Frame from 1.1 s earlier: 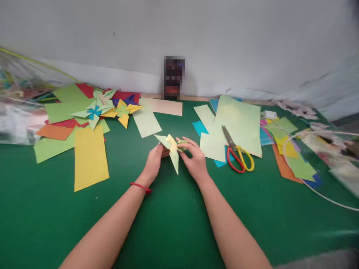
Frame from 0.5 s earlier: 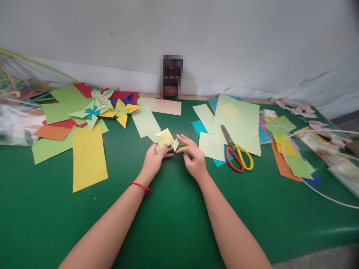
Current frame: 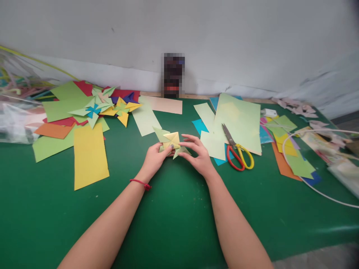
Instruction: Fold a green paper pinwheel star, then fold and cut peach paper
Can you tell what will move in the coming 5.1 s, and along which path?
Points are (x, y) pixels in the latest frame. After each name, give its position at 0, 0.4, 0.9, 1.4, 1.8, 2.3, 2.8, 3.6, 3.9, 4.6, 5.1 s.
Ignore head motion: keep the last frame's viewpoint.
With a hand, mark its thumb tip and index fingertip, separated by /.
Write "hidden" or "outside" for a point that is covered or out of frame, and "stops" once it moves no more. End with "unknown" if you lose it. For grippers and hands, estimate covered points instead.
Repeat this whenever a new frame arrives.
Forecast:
left hand: (174, 145)/(174, 143) (174, 147)/(174, 144) (174, 146)/(173, 144) (175, 146)/(175, 144) (176, 147)/(176, 145) (177, 147)/(176, 146) (176, 149)/(176, 150) (175, 145)/(177, 148) (174, 144)/(176, 148) (176, 147)/(177, 152) (174, 144)/(176, 147)
right hand: (181, 153)/(179, 145) (180, 153)/(182, 153) (178, 154)/(177, 153) (183, 148)/(183, 148) (183, 147)/(184, 146) (181, 148)/(183, 147) (181, 149)/(181, 148) (183, 147)/(185, 148) (183, 148)/(184, 148) (181, 149)/(183, 149) (183, 146)/(185, 146)

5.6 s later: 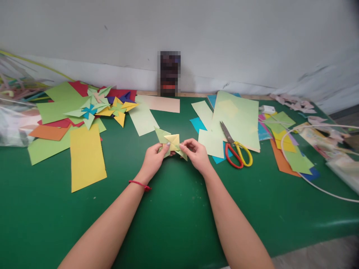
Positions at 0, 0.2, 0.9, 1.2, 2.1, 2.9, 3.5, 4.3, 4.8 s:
left hand: (171, 143)/(173, 148) (172, 144)/(174, 150) (171, 144)/(174, 148) (172, 145)/(174, 151) (172, 146)/(173, 153) (173, 147)/(174, 155) (174, 148)/(175, 153) (172, 143)/(170, 141) (172, 145)/(169, 141)
right hand: (181, 146)/(183, 147) (181, 147)/(182, 148) (181, 145)/(183, 143) (181, 147)/(184, 145) (180, 148)/(183, 147) (180, 150)/(183, 148) (179, 150)/(182, 147) (178, 146)/(177, 144) (177, 150)/(174, 147)

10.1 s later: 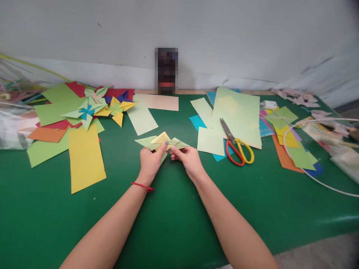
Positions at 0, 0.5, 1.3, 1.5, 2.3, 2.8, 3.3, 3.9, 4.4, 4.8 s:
right hand: (171, 148)/(170, 148) (169, 150)/(169, 149) (173, 148)/(174, 148) (175, 145)/(174, 148) (172, 148)/(171, 147) (168, 149)/(168, 148) (169, 148)/(169, 148) (174, 146)/(173, 147) (177, 144)/(178, 149) (181, 143)/(181, 149)

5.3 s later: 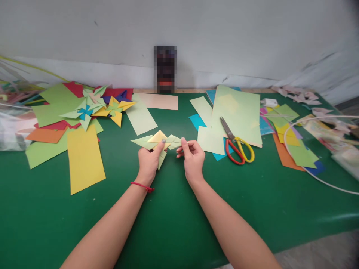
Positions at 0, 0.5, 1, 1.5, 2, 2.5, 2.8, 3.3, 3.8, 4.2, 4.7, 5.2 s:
green and yellow origami star: (160, 140) (160, 140) (169, 146) (170, 146) (169, 146) (169, 146) (169, 146) (170, 147) (179, 140) (206, 121) (178, 146) (156, 139)
left hand: (165, 141)/(164, 143) (165, 141)/(163, 141) (173, 148)/(172, 148) (173, 148)/(172, 148) (173, 147)/(172, 148) (173, 147)/(172, 145) (173, 147)/(172, 146) (173, 148)/(172, 145) (174, 148)/(172, 137) (159, 137)/(169, 143) (167, 141)/(171, 144) (150, 137)/(135, 126)
right hand: (184, 141)/(182, 148) (189, 139)/(182, 145) (179, 148)/(179, 149) (180, 144)/(180, 151) (180, 144)/(179, 149) (180, 144)/(180, 150) (179, 145)/(179, 151) (178, 146)/(178, 151) (187, 140)/(186, 143) (205, 133)/(202, 133) (192, 137)/(186, 136) (197, 141)/(204, 128)

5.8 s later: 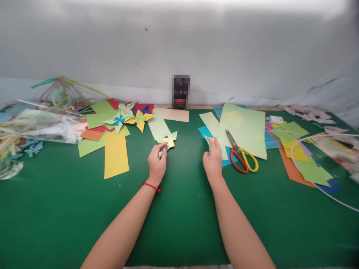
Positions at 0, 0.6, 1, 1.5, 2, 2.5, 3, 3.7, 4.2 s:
small pale green paper square: (217, 148) (180, 154) (181, 149) (179, 139) (175, 136) (179, 138) (178, 136) (179, 140) (180, 137)
left hand: (166, 148)/(168, 144) (172, 152)/(173, 147) (174, 154)/(177, 147) (176, 150)/(180, 146) (175, 148)/(175, 148) (175, 154)/(175, 154) (166, 143)/(168, 138) (171, 147)/(171, 142) (167, 146)/(168, 139)
right hand: (211, 153)/(208, 138) (179, 166)/(167, 163) (191, 156)/(184, 155) (189, 154)/(188, 156) (188, 152)/(192, 140) (190, 152)/(190, 146) (192, 152)/(190, 147) (195, 147)/(193, 145) (197, 146)/(196, 143)

